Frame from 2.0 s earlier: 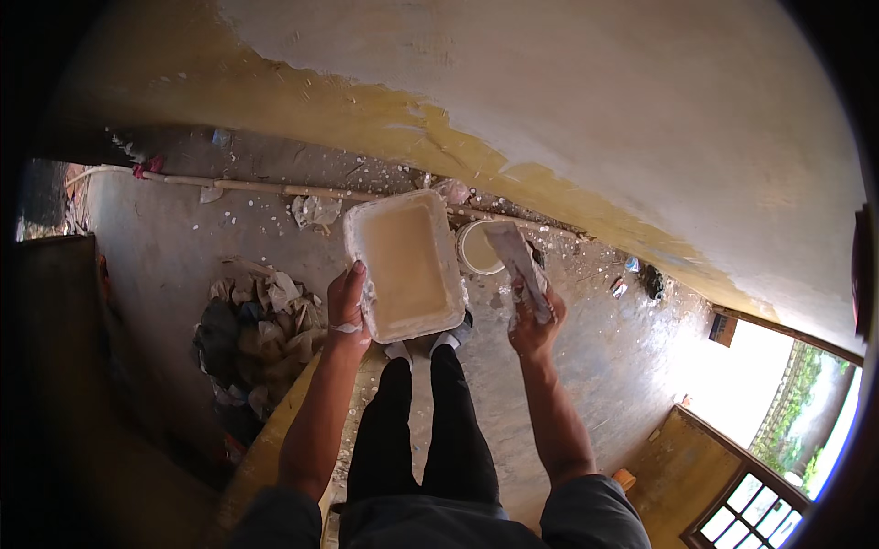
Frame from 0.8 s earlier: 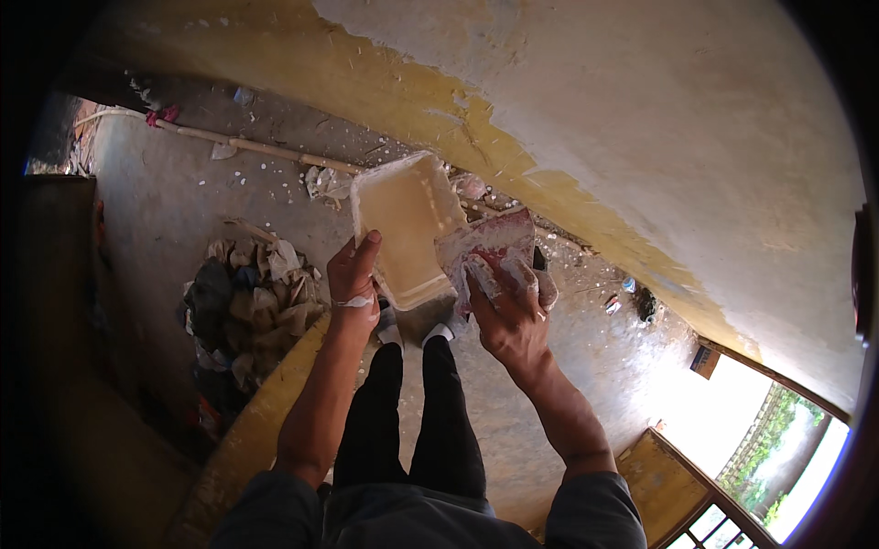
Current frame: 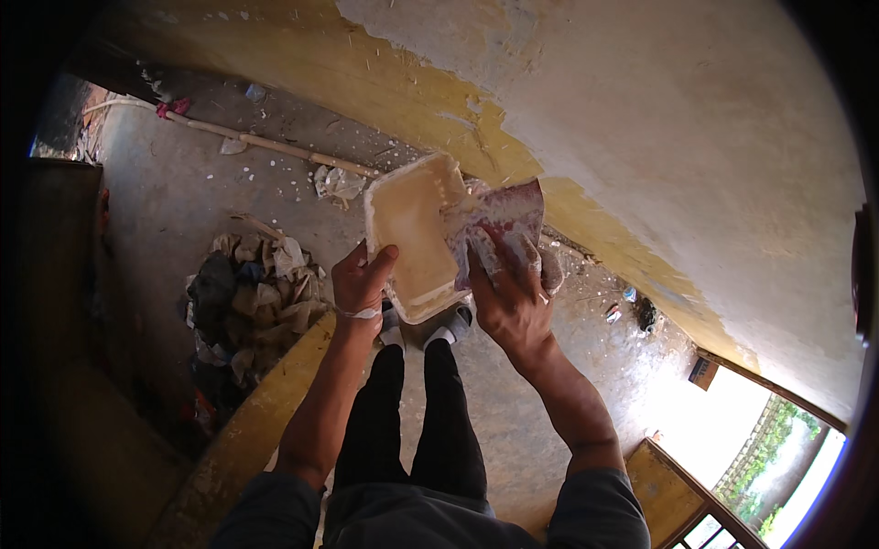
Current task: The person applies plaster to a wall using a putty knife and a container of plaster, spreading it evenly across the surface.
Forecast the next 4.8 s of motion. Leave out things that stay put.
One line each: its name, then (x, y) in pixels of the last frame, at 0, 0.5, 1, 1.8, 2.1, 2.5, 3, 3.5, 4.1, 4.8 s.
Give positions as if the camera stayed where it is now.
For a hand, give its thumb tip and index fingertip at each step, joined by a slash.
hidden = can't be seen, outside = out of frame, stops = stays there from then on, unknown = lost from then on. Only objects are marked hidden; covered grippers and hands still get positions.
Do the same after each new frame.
rectangular plastic plaster tub: (416, 236) (418, 240) (416, 258) (444, 228) (463, 233) (477, 242) (494, 244) (512, 236) (453, 268) (444, 291)
wide plaster-covered putty knife: (497, 228) (499, 221) (541, 159) (488, 212) (498, 222) (507, 235) (573, 269) (616, 250) (623, 216) (626, 235)
left hand: (392, 248)/(391, 234) (395, 252)/(389, 232) (384, 267)/(383, 254) (409, 226)/(425, 209) (438, 225)/(454, 211) (449, 231)/(458, 222) (456, 227)/(474, 223) (482, 221)/(493, 213) (419, 276)/(433, 245) (416, 295)/(430, 269)
right hand: (485, 277)/(475, 253) (481, 279)/(473, 253) (543, 189)/(546, 163) (488, 234)/(502, 221) (491, 242)/(513, 222) (523, 238)/(531, 229) (588, 275)/(586, 263) (629, 271)/(627, 256) (628, 223)/(625, 217) (631, 236)/(630, 231)

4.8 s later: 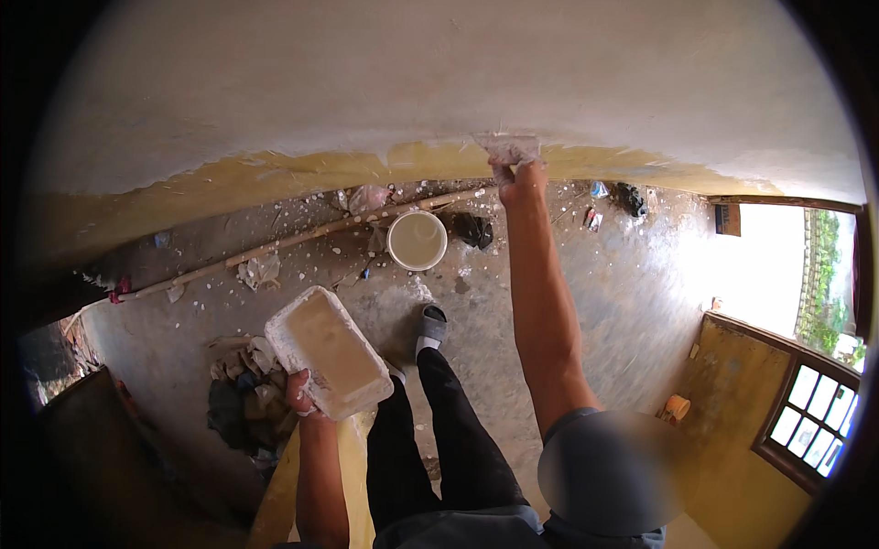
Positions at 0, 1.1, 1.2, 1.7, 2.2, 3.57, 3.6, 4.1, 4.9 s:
rectangular plastic plaster tub: (330, 353) (355, 340) (356, 342) (317, 363) (273, 383) (359, 352) (361, 353) (339, 362) (271, 407)
wide plaster-covered putty knife: (510, 151) (583, 148) (593, 174) (548, 144) (342, 158) (512, 148) (507, 154) (592, 145) (319, 204)
left hand: (300, 377)/(308, 339) (326, 361)/(334, 328) (326, 363)/(331, 328) (293, 382)/(300, 347) (249, 401)/(257, 372) (333, 371)/(342, 334) (334, 372)/(344, 335) (315, 381)/(324, 346) (251, 427)/(257, 399)
right hand: (514, 148)/(513, 142) (592, 154)/(591, 146) (596, 188)/(597, 178) (544, 151)/(546, 147) (354, 180)/(358, 165) (521, 167)/(524, 162) (519, 168)/(521, 161) (580, 149)/(593, 144) (327, 207)/(335, 193)

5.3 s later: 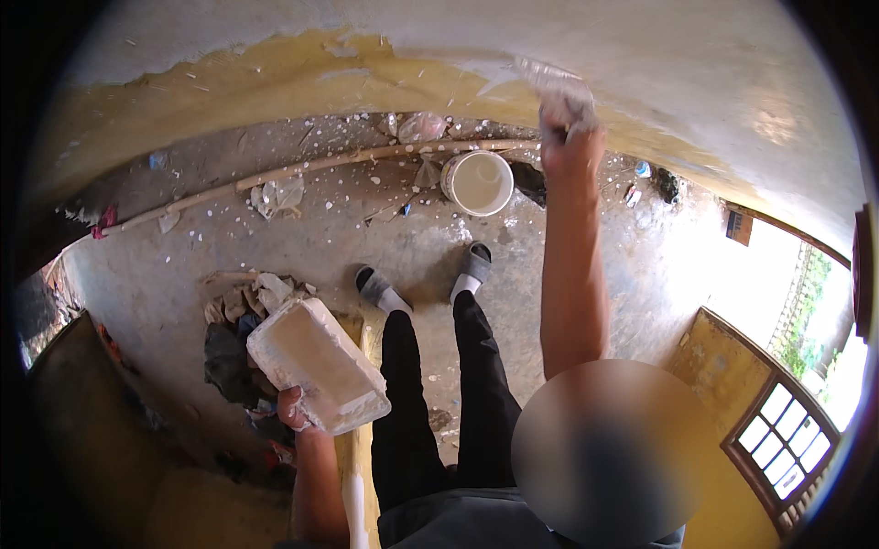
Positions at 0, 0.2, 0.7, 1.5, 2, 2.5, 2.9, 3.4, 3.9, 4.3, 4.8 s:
rectangular plastic plaster tub: (319, 365) (319, 361) (347, 351) (396, 332) (345, 355) (300, 354) (304, 350) (321, 347) (317, 346) (311, 351) (323, 347)
wide plaster-covered putty knife: (558, 86) (563, 93) (593, 125) (653, 139) (561, 103) (615, 147) (579, 108) (649, 155) (625, 123) (413, 104) (566, 105)
left hand: (290, 394)/(296, 354) (292, 389)/(301, 343) (318, 378)/(326, 332) (366, 362)/(372, 316) (317, 385)/(324, 337) (275, 385)/(278, 346) (280, 380)/(284, 342) (294, 376)/(298, 340) (290, 376)/(295, 338) (287, 378)/(293, 341) (297, 374)/(300, 340)
right hand: (563, 105)/(559, 103) (575, 91)/(568, 90) (602, 118)/(594, 116) (649, 144)/(645, 138) (544, 104)/(558, 99) (621, 141)/(618, 136) (580, 113)/(584, 102) (649, 160)/(650, 154) (629, 130)/(639, 119) (429, 118)/(430, 104) (557, 111)/(564, 104)

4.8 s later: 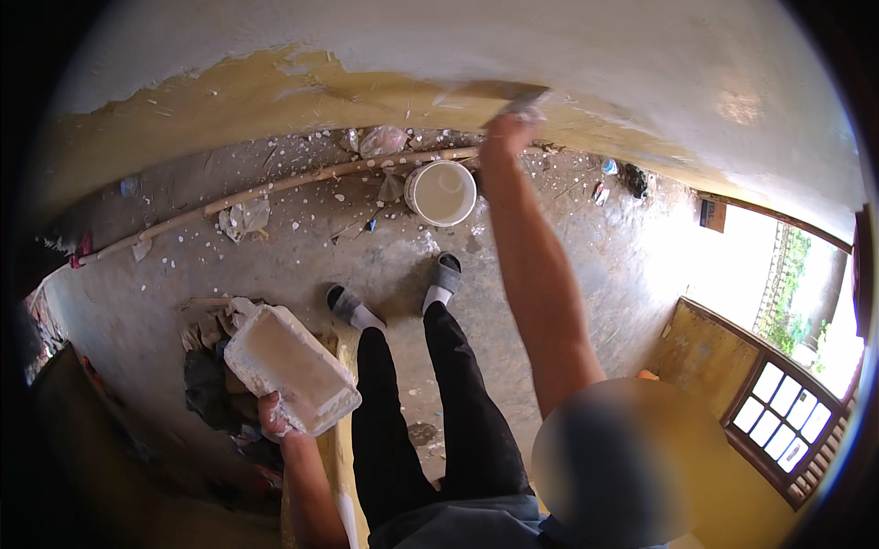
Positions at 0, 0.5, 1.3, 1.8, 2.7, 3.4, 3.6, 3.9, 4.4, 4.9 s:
rectangular plastic plaster tub: (293, 369) (330, 354) (369, 359) (313, 387) (315, 391) (516, 526) outside outside outside hidden
wide plaster-covered putty knife: (521, 106) (618, 159) (640, 138) (479, 157) (409, 262) (793, 447) hidden hidden (800, 462) hidden
left hand: (269, 397)/(270, 364) (306, 382)/(303, 341) (343, 396)/(338, 341) (288, 423)/(286, 377) (290, 423)/(285, 377) outside/(454, 483) outside outside unknown
right hand: (511, 113)/(518, 105) (624, 163)/(622, 158) (647, 140)/(651, 136) (493, 163)/(489, 151) (423, 278)/(429, 264) (794, 465)/(808, 418) unknown

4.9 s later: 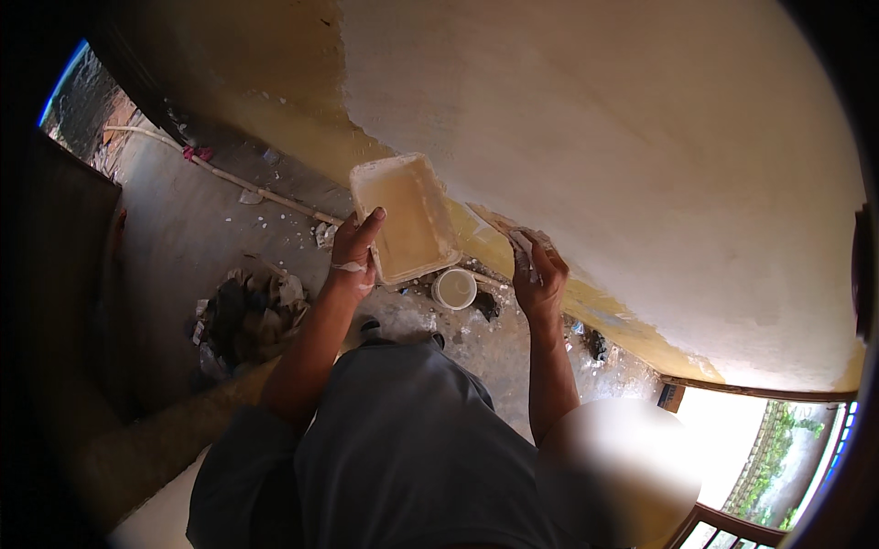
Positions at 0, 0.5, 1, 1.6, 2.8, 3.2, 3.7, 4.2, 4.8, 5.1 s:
rectangular plastic plaster tub: (405, 218) (402, 231) (415, 233) (404, 235) (400, 238) (416, 243) (421, 254) (457, 247) (379, 263) (326, 225)
wide plaster-covered putty knife: (507, 229) (468, 227) (469, 231) (493, 174) (422, 215) (435, 227) (454, 231) (561, 284) (534, 227) (432, 189)
left hand: (378, 210)/(386, 201) (382, 224)/(388, 215) (405, 231)/(401, 223) (383, 237)/(386, 218) (364, 220)/(409, 211) (381, 220)/(422, 214) (398, 232)/(422, 229) (420, 229)/(449, 221) (344, 263)/(367, 245) (288, 231)/(314, 213)
right hand: (522, 251)/(520, 235) (475, 266)/(464, 248) (445, 277)/(433, 258) (501, 192)/(514, 169) (436, 226)/(448, 214) (445, 232)/(458, 218) (469, 227)/(473, 222) (579, 296)/(575, 289) (547, 245)/(541, 235) (440, 197)/(433, 190)

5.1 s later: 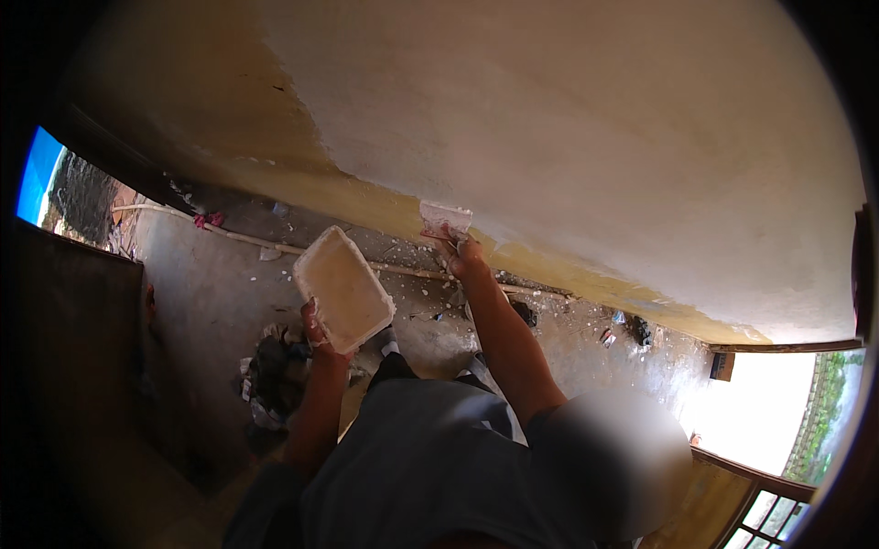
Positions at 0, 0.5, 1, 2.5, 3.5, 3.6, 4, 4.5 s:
rectangular plastic plaster tub: (343, 290) (271, 287) (302, 279) (243, 222) stops
wide plaster-covered putty knife: (446, 222) (445, 233) (455, 230) (441, 224) (518, 239) (507, 227) (403, 197) (397, 208)
left hand: (307, 304)/(330, 279) (236, 295)/(256, 276) (266, 279)/(294, 263) (215, 212)/(247, 204) (236, 230)/(242, 207) (240, 240)/(240, 219) (219, 215)/(236, 207) (219, 209)/(245, 203)
right hand: (455, 229)/(447, 223) (456, 233)/(455, 230) (459, 237)/(460, 230) (447, 225)/(453, 223) (518, 249)/(520, 244) (510, 236)/(512, 231) (407, 211)/(412, 208) (398, 212)/(406, 211)

